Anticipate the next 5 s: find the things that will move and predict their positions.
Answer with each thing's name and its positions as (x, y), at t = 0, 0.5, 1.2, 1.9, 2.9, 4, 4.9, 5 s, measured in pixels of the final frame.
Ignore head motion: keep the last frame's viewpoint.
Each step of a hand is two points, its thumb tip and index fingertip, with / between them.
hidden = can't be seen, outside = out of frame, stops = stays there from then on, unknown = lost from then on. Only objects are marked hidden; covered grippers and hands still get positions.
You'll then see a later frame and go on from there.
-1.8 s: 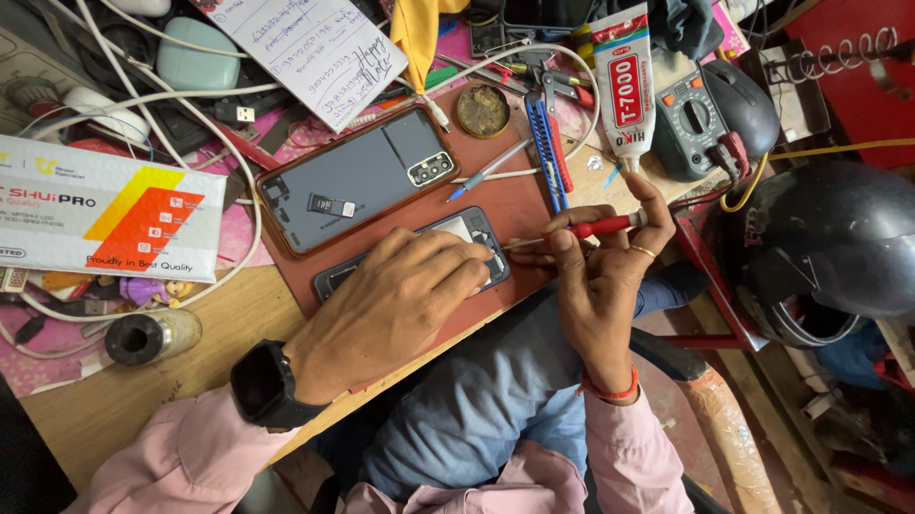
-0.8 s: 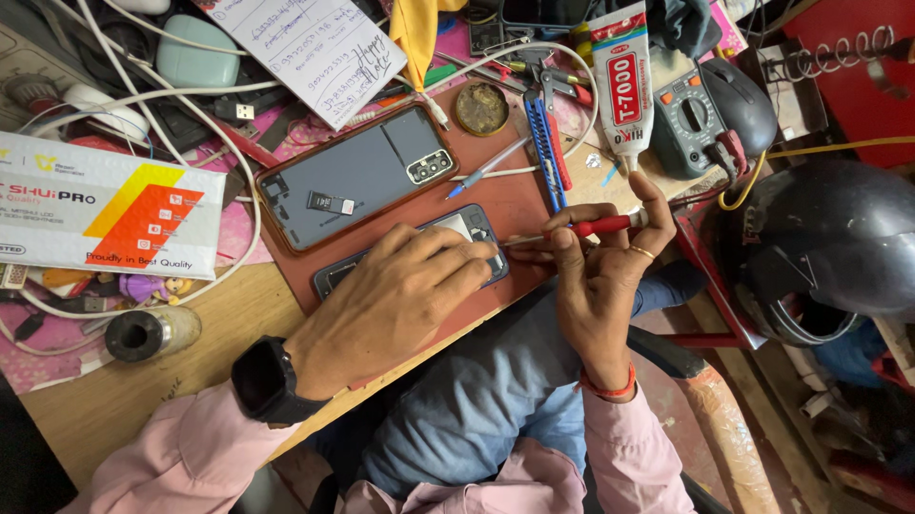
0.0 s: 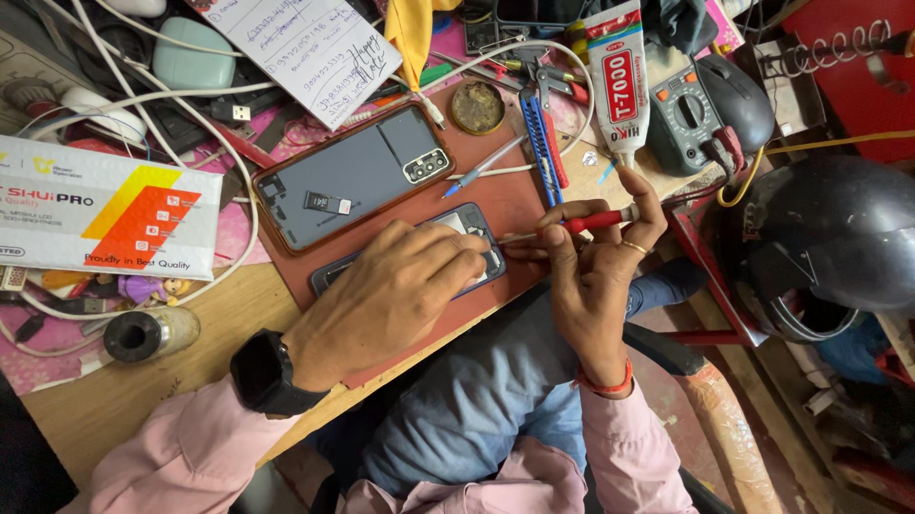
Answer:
red-handled precision screwdriver: (578, 224) (574, 225) (573, 225) (577, 225) (574, 225) (526, 223) (540, 224) (526, 220)
left hand: (459, 287)/(474, 261) (457, 295)/(479, 265) (461, 289)/(476, 263) (455, 290)/(474, 263) (456, 295)/(475, 265) (462, 278)/(473, 243) (455, 254)/(464, 235) (454, 245)/(465, 223)
right hand: (555, 224)/(618, 176) (555, 224)/(619, 179) (553, 223)/(616, 178) (559, 223)/(625, 177) (553, 224)/(617, 179) (522, 232)/(526, 181) (521, 227)/(593, 213) (540, 215)/(569, 207)

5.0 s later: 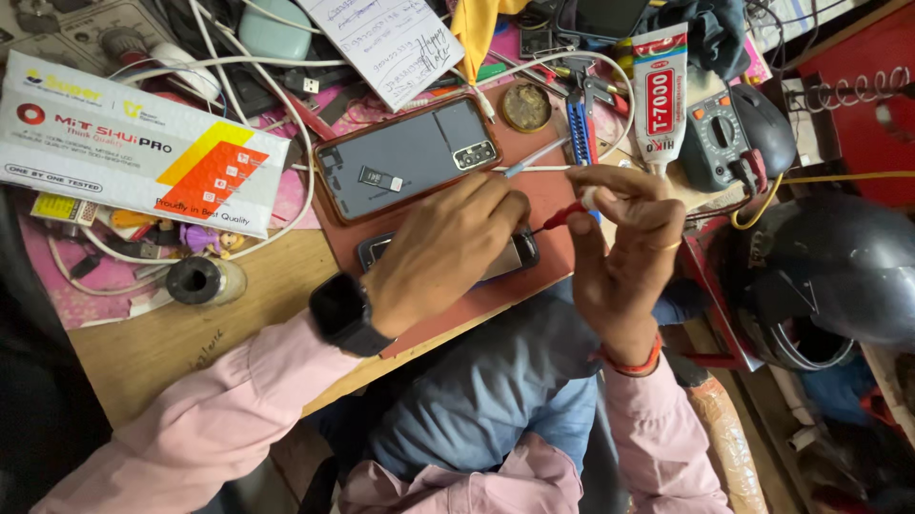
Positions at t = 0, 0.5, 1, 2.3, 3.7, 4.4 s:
red-handled precision screwdriver: (563, 216) (575, 215) (575, 220) (563, 217) (607, 212) (589, 204)
left hand: (490, 234)/(504, 213) (495, 233)/(508, 216) (487, 230)/(509, 214) (500, 250)/(507, 234) (497, 246)/(512, 229) (500, 242)/(514, 227)
right hand: (575, 213)/(607, 206) (570, 227)/(621, 211) (583, 230)/(623, 217) (570, 212)/(601, 207) (574, 217)/(661, 212) (561, 211)/(642, 199)

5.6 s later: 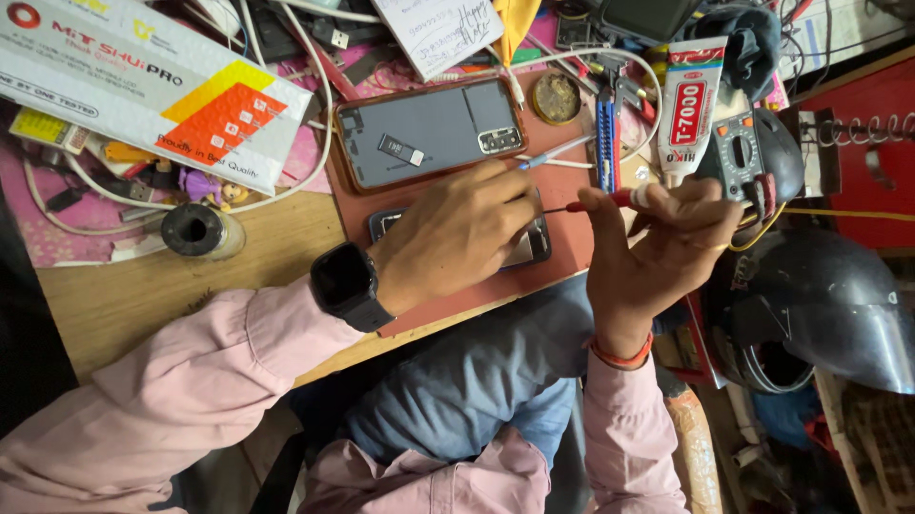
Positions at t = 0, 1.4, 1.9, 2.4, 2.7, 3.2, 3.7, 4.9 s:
red-handled precision screwdriver: (592, 204) (582, 195) (584, 199) (579, 195) (595, 197) (634, 126) stops
blue smartphone with open back: (459, 233) (460, 234) (462, 232) (462, 228) (464, 228) (456, 239) (456, 243) (476, 198)
left hand: (513, 240)/(517, 222) (515, 239)/(518, 224) (515, 237)/(515, 224) (515, 231)/(521, 219) (516, 232)/(514, 225) (452, 284)/(460, 236) (397, 308)/(418, 167) (461, 215)/(461, 88)
right hand: (587, 186)/(664, 206) (597, 189)/(638, 186) (607, 184)/(638, 193) (587, 178)/(625, 187) (617, 169)/(657, 180) (638, 148)/(647, 143) (499, 300)/(482, 217) (499, 274)/(476, 167)

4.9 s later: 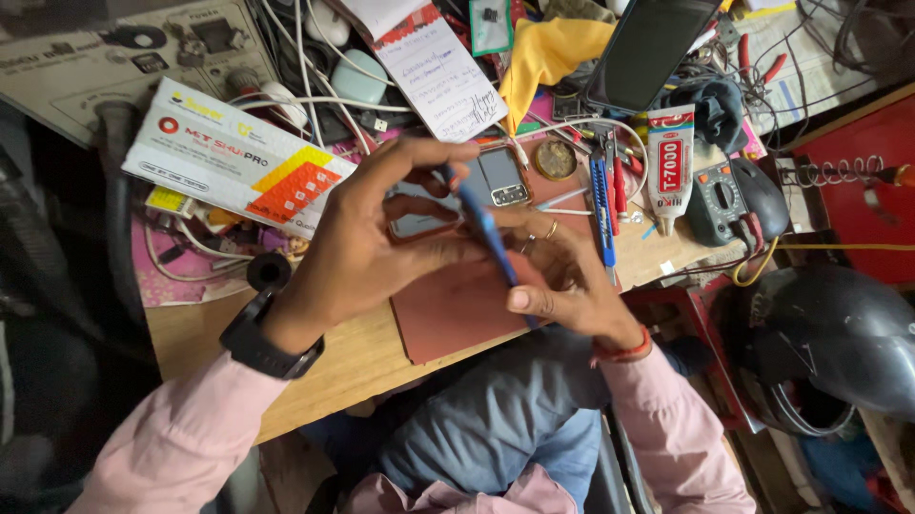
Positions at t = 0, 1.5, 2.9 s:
blue smartphone with open back: (490, 240) (546, 219) (516, 237)
left hand: (478, 253)/(474, 157) (457, 246)/(507, 255) (450, 241)/(518, 246)
right hand: (513, 302)/(490, 216) (605, 217)/(527, 201) (566, 233)/(537, 207)

